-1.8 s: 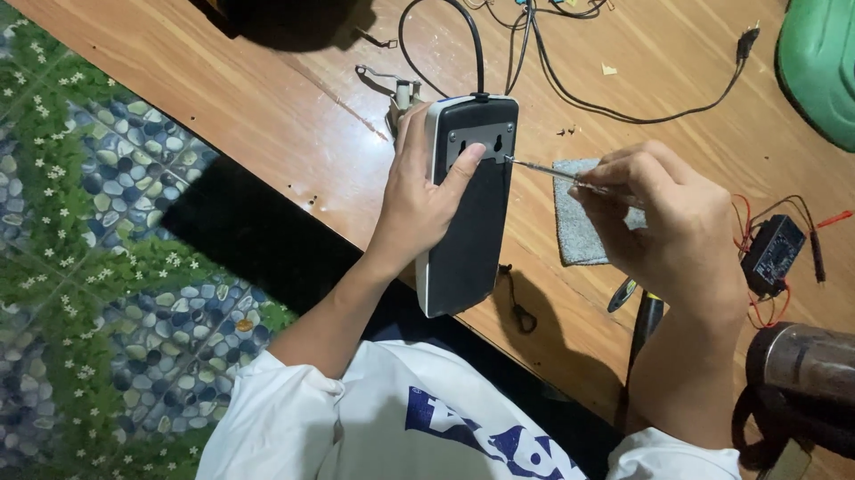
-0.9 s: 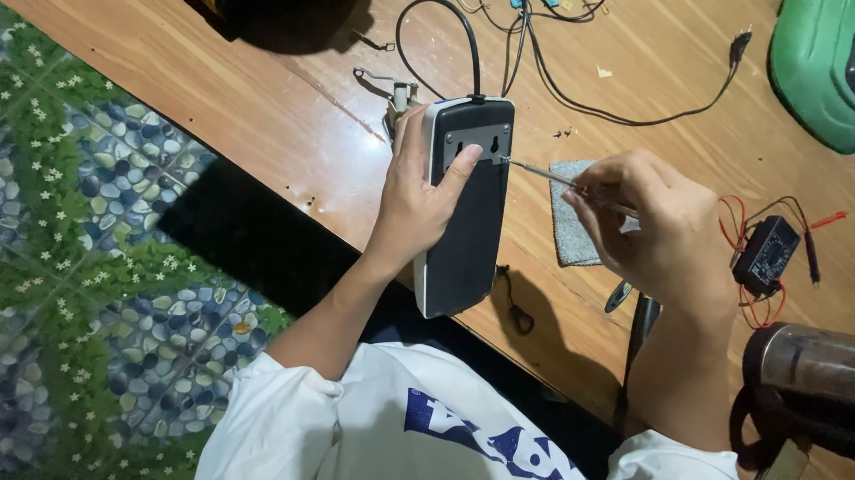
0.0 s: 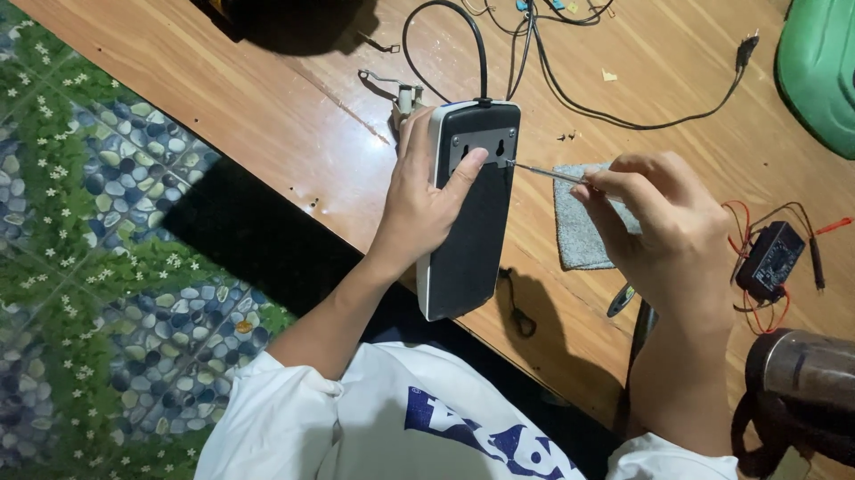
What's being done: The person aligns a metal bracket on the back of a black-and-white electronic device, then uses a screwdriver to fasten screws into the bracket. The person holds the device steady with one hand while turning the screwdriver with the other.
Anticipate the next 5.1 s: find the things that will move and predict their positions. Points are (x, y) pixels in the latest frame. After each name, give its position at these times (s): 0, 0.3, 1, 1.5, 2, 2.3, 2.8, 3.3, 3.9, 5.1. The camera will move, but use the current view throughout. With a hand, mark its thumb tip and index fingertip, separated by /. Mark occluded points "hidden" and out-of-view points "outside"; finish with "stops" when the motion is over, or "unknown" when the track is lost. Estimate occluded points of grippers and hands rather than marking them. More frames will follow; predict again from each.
right hand: (581, 183)/(595, 174) (587, 194)/(590, 180) (576, 181)/(596, 188) (573, 181)/(596, 188) (578, 175)/(584, 163) (589, 194)/(584, 170) (586, 188)/(594, 178) (579, 192)/(590, 189) (570, 192)/(595, 182) (576, 184)/(596, 194)

